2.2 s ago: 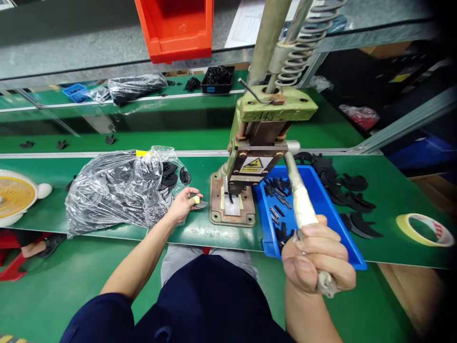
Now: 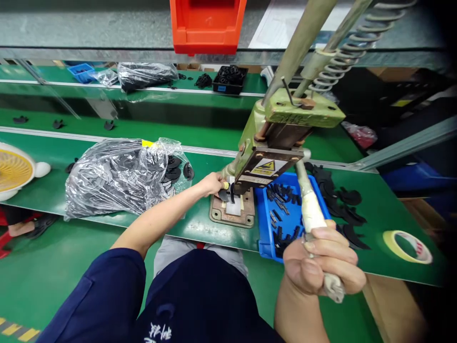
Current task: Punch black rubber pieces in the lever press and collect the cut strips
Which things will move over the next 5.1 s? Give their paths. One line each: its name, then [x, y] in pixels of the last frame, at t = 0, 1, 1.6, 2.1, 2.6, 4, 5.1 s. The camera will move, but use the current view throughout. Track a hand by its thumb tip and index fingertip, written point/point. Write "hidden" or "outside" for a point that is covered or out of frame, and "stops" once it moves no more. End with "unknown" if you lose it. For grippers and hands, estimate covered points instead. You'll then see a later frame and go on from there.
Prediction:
tape-wrapped press lever: [313, 213] outside stops
curved black rubber piece: hidden [213, 199] [218, 218] [224, 214] [227, 220] [225, 218] [223, 216]
right hand: [305, 256]/[318, 269] [244, 220]/[249, 208] [223, 225]/[221, 220] [232, 213]/[229, 210] [231, 217]/[234, 212] [230, 228]/[235, 224] [220, 231]/[215, 235]

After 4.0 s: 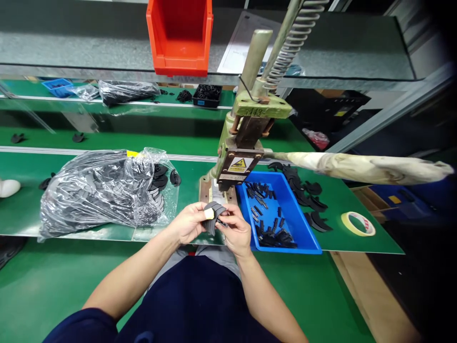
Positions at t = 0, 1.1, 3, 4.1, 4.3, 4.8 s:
curved black rubber piece: [212, 217] [208, 215] [121, 140] stops
small black strip: hidden hidden hidden [224, 229] [223, 229] [222, 219]
left hand: [215, 212]/[211, 210] [208, 219]/[205, 215] [156, 146]/[152, 140] [218, 229]/[221, 228] [218, 228]/[220, 227] [216, 223]/[216, 220]
right hand: [216, 223]/[221, 220] [208, 227]/[203, 232] unknown

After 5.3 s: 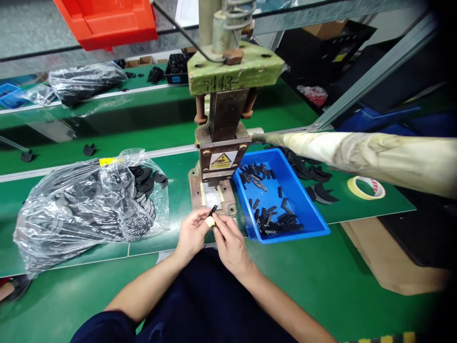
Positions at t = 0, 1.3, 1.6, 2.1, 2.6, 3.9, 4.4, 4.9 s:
tape-wrapped press lever: [364, 152] [348, 199] [272, 194] [270, 195] [273, 194] [277, 194] stops
small black strip: [213, 211] [210, 187] [210, 186] hidden hidden hidden hidden hidden
curved black rubber piece: hidden hidden hidden hidden [157, 182] [202, 195] [204, 197] [200, 193]
left hand: [213, 218]/[211, 210] [199, 194]/[210, 191] [200, 196]/[210, 192] [158, 180]/[154, 178] [158, 178]/[157, 176] [206, 190]/[197, 190] [203, 192]/[197, 192] [203, 193]/[200, 189]

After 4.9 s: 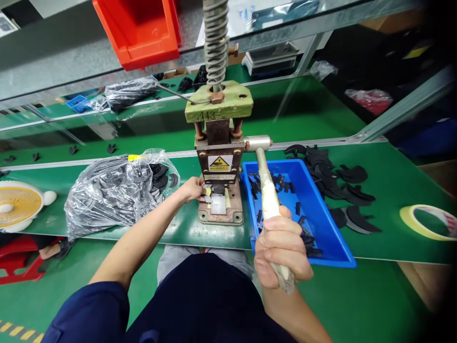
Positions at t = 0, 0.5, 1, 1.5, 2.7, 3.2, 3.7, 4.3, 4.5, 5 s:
tape-wrapped press lever: [272, 202] [273, 202] [274, 203] [273, 204] [272, 202] [272, 203] [271, 200] [352, 162] stops
curved black rubber piece: hidden hidden hidden hidden [210, 196] [212, 197] [206, 199] [198, 202] [198, 208] [198, 211]
left hand: [211, 195]/[208, 191] [211, 190]/[208, 190] [185, 185]/[185, 185] [174, 182]/[175, 182] [216, 194]/[209, 190] [215, 194]/[213, 189] unknown

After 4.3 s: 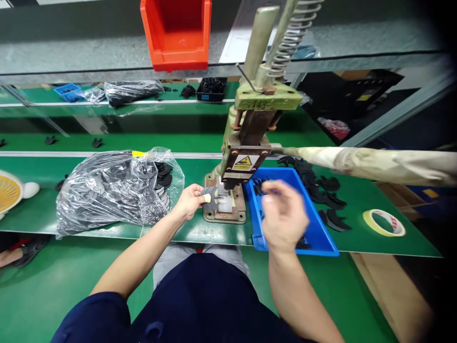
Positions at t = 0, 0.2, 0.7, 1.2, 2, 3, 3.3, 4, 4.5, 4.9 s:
curved black rubber piece: [209, 198] [211, 203] [210, 206] [206, 218] [192, 181] [133, 144] stops
left hand: [216, 198]/[203, 193] [213, 204]/[203, 197] [201, 208]/[205, 209] [196, 223]/[205, 225] [184, 184]/[186, 180] [141, 136]/[140, 133] [158, 138]/[152, 136] [225, 228]/[230, 224] [221, 232]/[224, 229] [219, 233]/[224, 229]
right hand: [265, 197]/[274, 182] [220, 211]/[217, 203] [220, 206]/[217, 198] [207, 217]/[200, 215] [233, 208]/[228, 201] unknown

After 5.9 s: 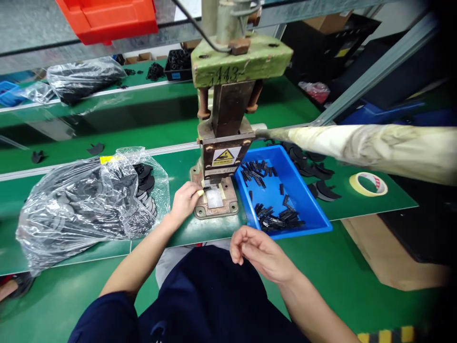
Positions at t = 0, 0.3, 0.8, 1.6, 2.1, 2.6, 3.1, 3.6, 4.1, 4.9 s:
tape-wrapped press lever: [368, 145] [368, 145] [403, 150] [274, 191] [274, 189] stops
curved black rubber piece: hidden hidden hidden hidden [147, 172] [164, 184] [189, 194] [199, 185] [203, 191] [204, 192]
left hand: [202, 191]/[205, 192] [205, 189]/[207, 190] [201, 191]/[212, 189] [158, 186]/[160, 183] [140, 173]/[144, 173] [165, 190]/[163, 187] [185, 196]/[187, 192] [208, 186]/[197, 183] [210, 185]/[196, 185] [208, 189]/[200, 188]
right hand: [242, 245]/[236, 246] [263, 240]/[258, 242] unknown

